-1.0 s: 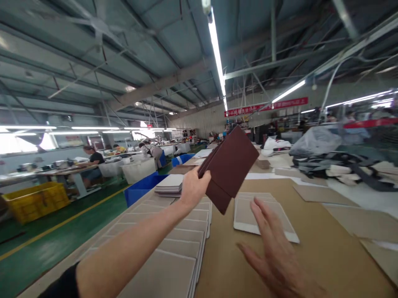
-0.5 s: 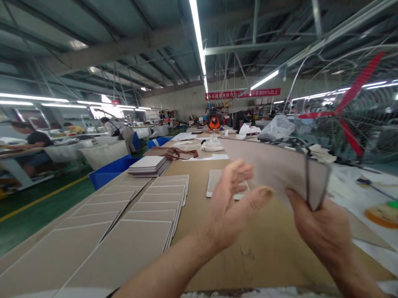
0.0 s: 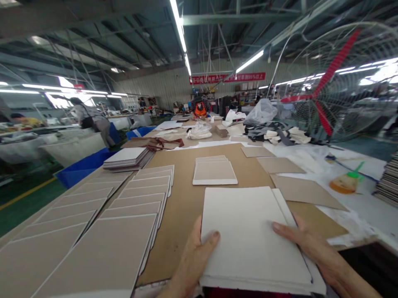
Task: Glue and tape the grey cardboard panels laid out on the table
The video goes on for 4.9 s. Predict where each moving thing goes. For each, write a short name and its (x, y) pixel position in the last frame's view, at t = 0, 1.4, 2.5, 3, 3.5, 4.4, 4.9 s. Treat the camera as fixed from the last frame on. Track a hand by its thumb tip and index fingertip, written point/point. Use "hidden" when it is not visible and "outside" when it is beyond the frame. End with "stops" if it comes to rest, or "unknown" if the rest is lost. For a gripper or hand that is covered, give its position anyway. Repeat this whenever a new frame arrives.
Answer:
white board with brown backing: (249, 234) (243, 228) (245, 250) stops
white board with brown backing: (285, 217) (249, 268) (255, 267) stops
grey cardboard sheet: (305, 191) (305, 191) (324, 173) (276, 206) (267, 236) (240, 217) (237, 215)
left hand: (217, 229)/(211, 213) (222, 232)/(215, 211) (226, 240)/(223, 220) (227, 223)/(226, 215) (212, 223)/(211, 238) (208, 211)/(210, 208) (207, 210)/(210, 208)
right hand: (272, 221)/(271, 210) (277, 210)/(275, 198) (341, 188)/(338, 188) (301, 226)/(302, 235) (311, 220)/(296, 206) (261, 202)/(260, 198) (258, 204)/(258, 201)

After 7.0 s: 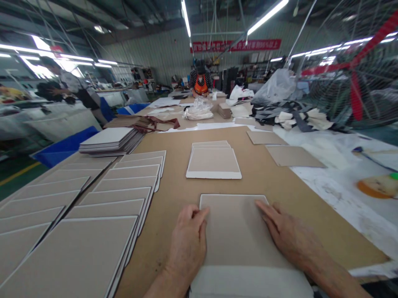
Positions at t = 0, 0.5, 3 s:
grey cardboard sheet: (239, 229) (241, 228) (212, 166)
left hand: (201, 223)/(209, 211) (220, 257)/(215, 229) unknown
right hand: (269, 217)/(257, 203) (290, 213)/(271, 205) (287, 165)/(288, 156)

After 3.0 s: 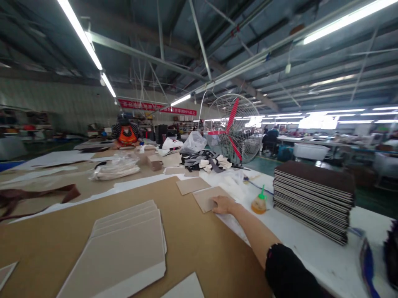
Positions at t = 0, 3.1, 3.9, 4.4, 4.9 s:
grey cardboard sheet: (211, 199) outside outside outside outside
right hand: (213, 211)/(213, 202) outside outside outside outside

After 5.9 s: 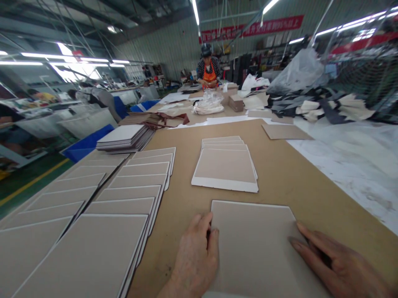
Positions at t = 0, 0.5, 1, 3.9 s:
white board with brown backing: outside outside outside (262, 211)
grey cardboard sheet: (258, 248) (258, 249) (258, 248) (261, 191)
left hand: (212, 230)/(215, 219) (212, 230)/(213, 218) (213, 232)/(218, 226) (220, 276)/(228, 247)
right hand: (297, 244)/(295, 228) (294, 239)/(292, 225) (297, 241)/(284, 224) (304, 223)/(274, 200)

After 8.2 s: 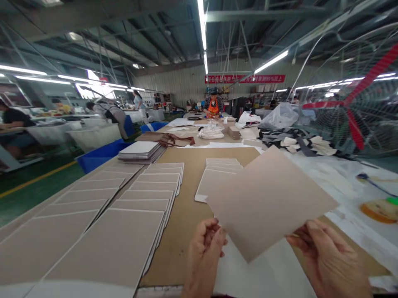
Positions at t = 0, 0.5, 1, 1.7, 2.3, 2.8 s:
grey cardboard sheet: (269, 201) (262, 263) (262, 284) (254, 248) (253, 244) (250, 243)
left hand: (224, 227)/(220, 225) (208, 253)/(200, 273) (220, 262)/(213, 248) (218, 227)/(221, 232) (217, 224)/(221, 225) (220, 223)/(220, 220)
right hand: (304, 222)/(301, 223) (321, 243)/(304, 223) (310, 288)/(311, 259) (283, 232)/(280, 226) (278, 229)/(277, 227) (278, 228)/(276, 225)

